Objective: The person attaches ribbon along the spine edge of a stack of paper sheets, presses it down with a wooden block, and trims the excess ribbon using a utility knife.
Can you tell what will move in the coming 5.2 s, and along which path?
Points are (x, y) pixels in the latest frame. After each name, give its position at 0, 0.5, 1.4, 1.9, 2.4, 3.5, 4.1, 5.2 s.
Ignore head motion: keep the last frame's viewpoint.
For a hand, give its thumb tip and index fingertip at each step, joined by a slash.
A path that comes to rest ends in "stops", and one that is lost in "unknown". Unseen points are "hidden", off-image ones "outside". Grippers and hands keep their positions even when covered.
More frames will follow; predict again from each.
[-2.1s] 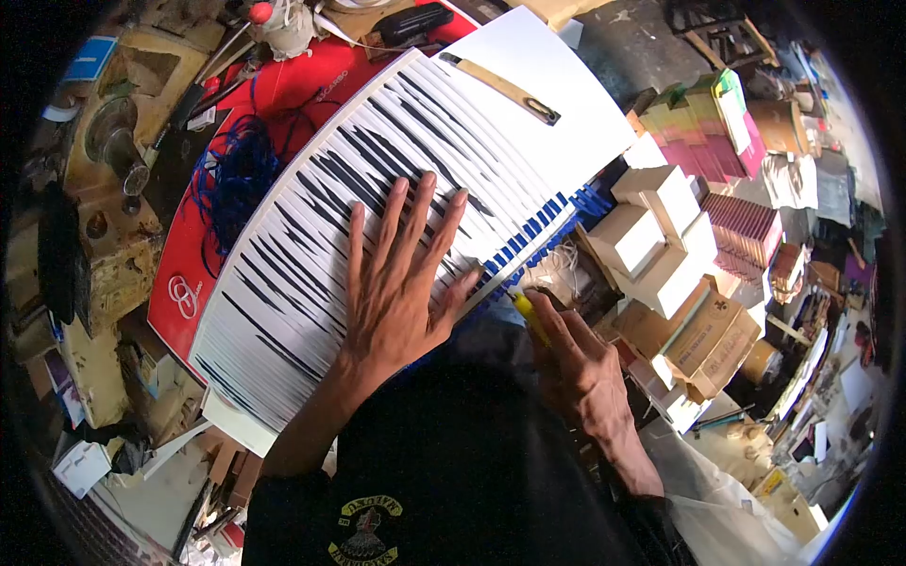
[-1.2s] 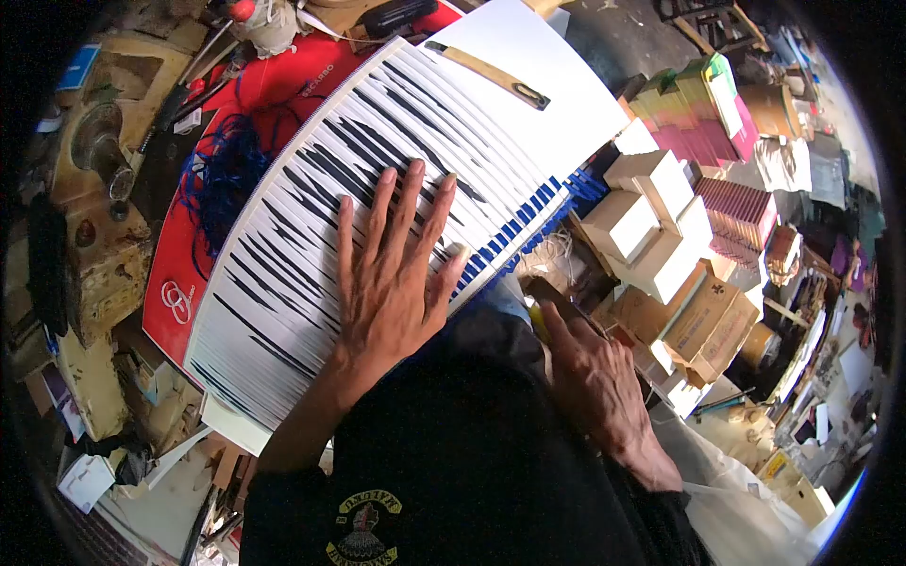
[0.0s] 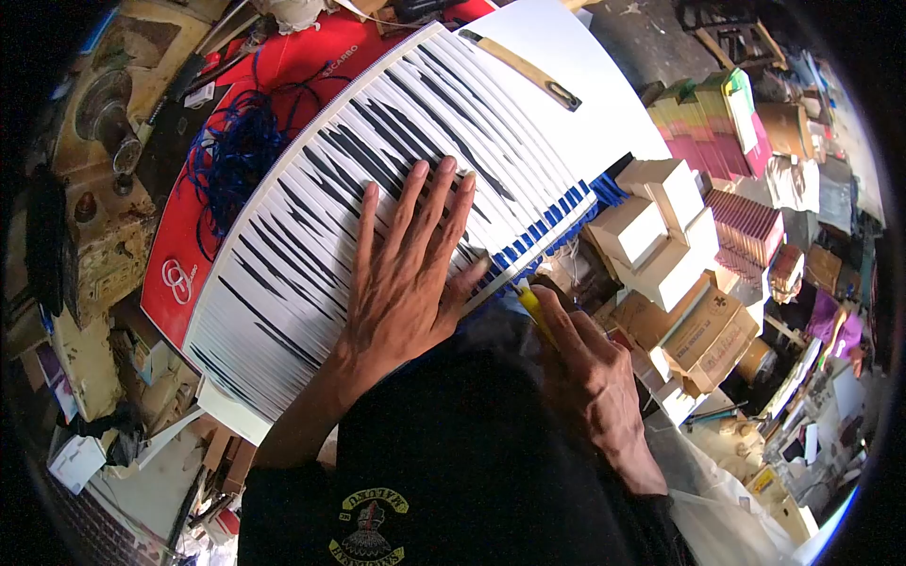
yellow utility knife: (532, 304) (533, 307) (527, 316) (524, 313) (558, 345) (529, 332) (510, 328) (510, 328)
right hand: (547, 351)/(539, 282) (555, 361)/(550, 288) (535, 359)/(534, 295) (541, 359)/(535, 294) (558, 376)/(553, 321) (545, 371)/(536, 311) (529, 372)/(518, 311) (526, 370)/(519, 312)

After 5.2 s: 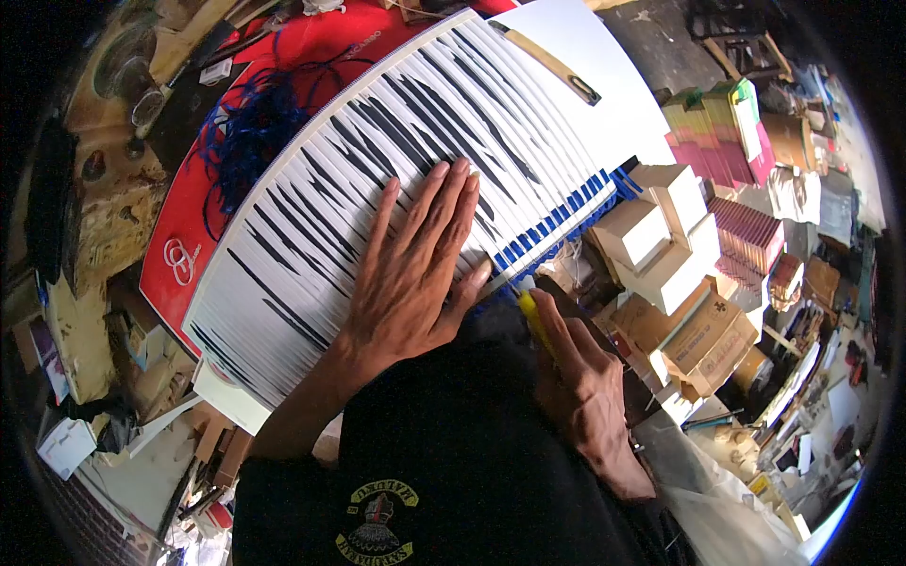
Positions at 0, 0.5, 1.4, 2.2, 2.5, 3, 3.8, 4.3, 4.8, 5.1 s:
yellow utility knife: (531, 310) (532, 308) (523, 317) (519, 308) (540, 343) (512, 319) (519, 327) (505, 330) (509, 333) (504, 321)
right hand: (544, 354)/(541, 293) (553, 353)/(545, 283) (533, 354)/(533, 300) (541, 358)/(535, 293) (552, 378)/(549, 318) (523, 361)/(517, 302) (529, 369)/(529, 307) (513, 373)/(510, 312) (520, 377)/(517, 315) (520, 358)/(516, 312)

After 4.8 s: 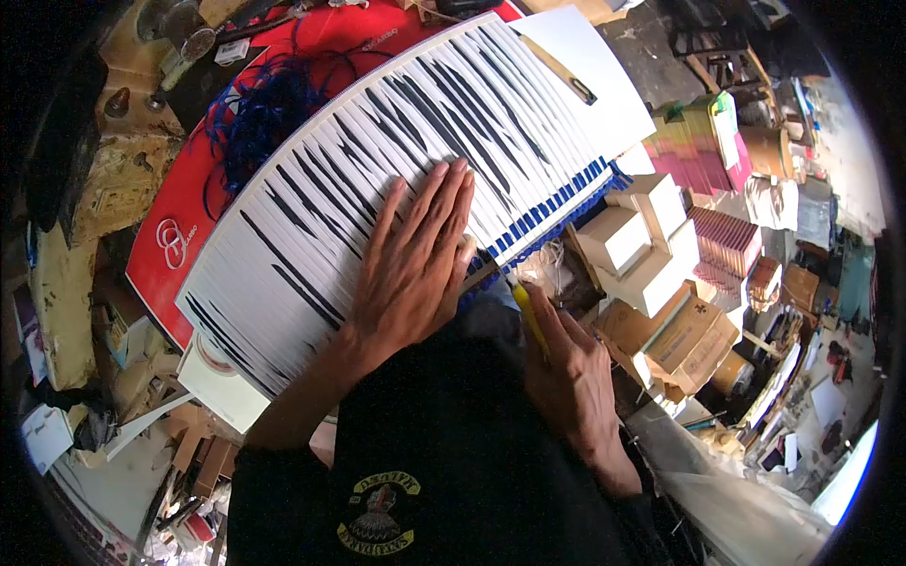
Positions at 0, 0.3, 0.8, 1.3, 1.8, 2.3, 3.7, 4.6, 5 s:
yellow utility knife: (524, 300) (514, 294) (552, 308) (564, 317) (514, 305) (515, 302) (501, 312) (550, 334) (498, 312)
left hand: (464, 249)/(465, 181) (464, 251)/(457, 181) (470, 267)/(450, 188) (486, 342)/(486, 305) (459, 262)/(449, 179) (459, 253)/(450, 180) (454, 267)/(457, 190) (438, 274)/(438, 205) (444, 277)/(440, 205)
right hand: (533, 346)/(533, 279) (530, 330)/(526, 284) (548, 343)/(558, 292) (560, 354)/(575, 298) (518, 336)/(520, 290) (524, 339)/(521, 290) (509, 346)/(511, 300) (549, 359)/(555, 322) (507, 337)/(505, 298)

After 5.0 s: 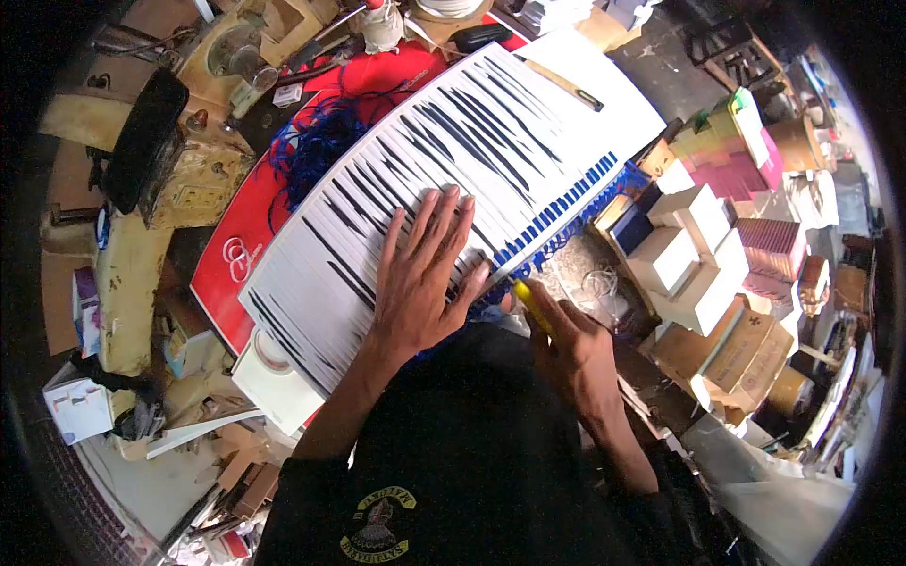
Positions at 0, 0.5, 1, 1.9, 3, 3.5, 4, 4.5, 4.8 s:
yellow utility knife: (528, 299) (527, 305) (527, 303) (516, 303) (546, 342) (513, 312) (513, 313) (520, 326) (526, 321)
right hand: (540, 325)/(532, 282) (538, 340)/(531, 288) (538, 335)/(534, 292) (529, 338)/(519, 284) (547, 367)/(545, 321) (526, 346)/(518, 298) (527, 346)/(517, 301) (538, 356)/(531, 316) (535, 359)/(534, 296)

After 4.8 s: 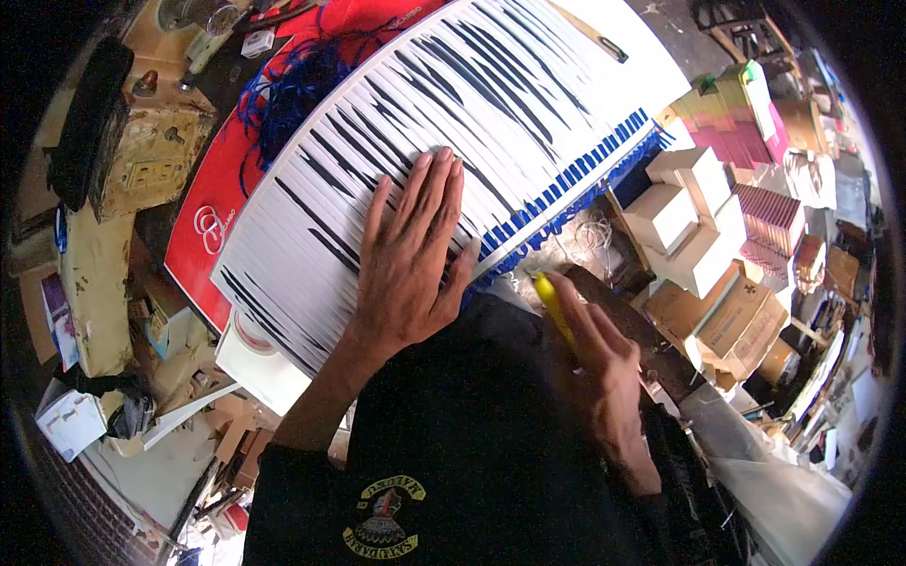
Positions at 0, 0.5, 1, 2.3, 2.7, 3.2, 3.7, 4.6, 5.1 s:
yellow utility knife: (548, 297) (524, 289) (522, 292) (531, 300) (548, 313) (515, 296) (514, 296) (516, 299) (552, 335)
right hand: (555, 338)/(561, 270) (538, 326)/(527, 275) (537, 330)/(525, 278) (542, 338)/(535, 287) (546, 350)/(549, 299) (526, 332)/(517, 281) (530, 331)/(517, 279) (529, 340)/(525, 288) (553, 370)/(550, 316)

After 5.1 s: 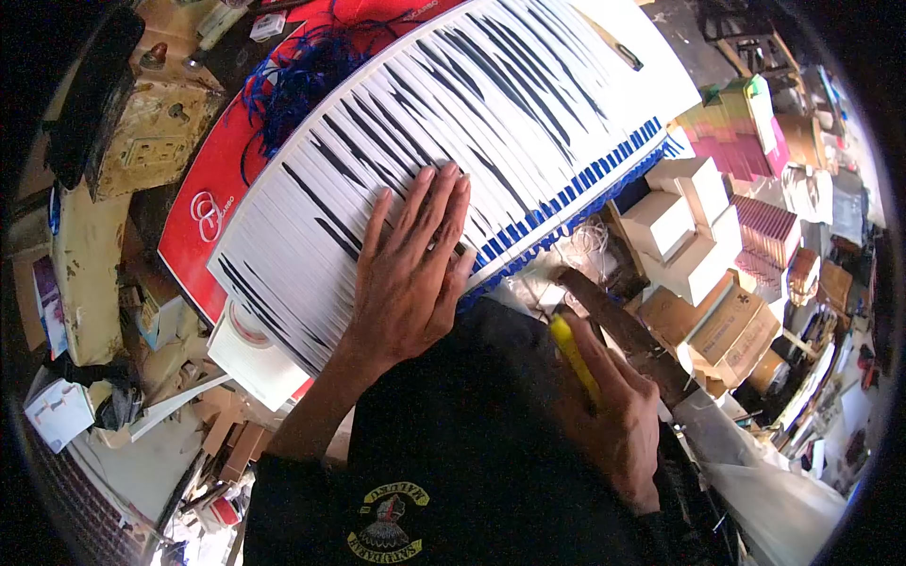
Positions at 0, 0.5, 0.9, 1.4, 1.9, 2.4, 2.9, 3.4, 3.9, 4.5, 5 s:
yellow utility knife: (563, 337) (519, 299) (523, 306) (558, 342) (512, 308) (519, 310) (511, 299) (506, 311) (501, 315) stops
right hand: (562, 371)/(563, 317) (529, 334)/(524, 284) (537, 345)/(530, 294) (553, 369)/(554, 321) (524, 352)/(517, 289) (526, 349)/(521, 297) (526, 340)/(523, 298) (517, 346)/(513, 297) (510, 356)/(508, 299) (520, 363)/(513, 302) (512, 356)/(507, 302)

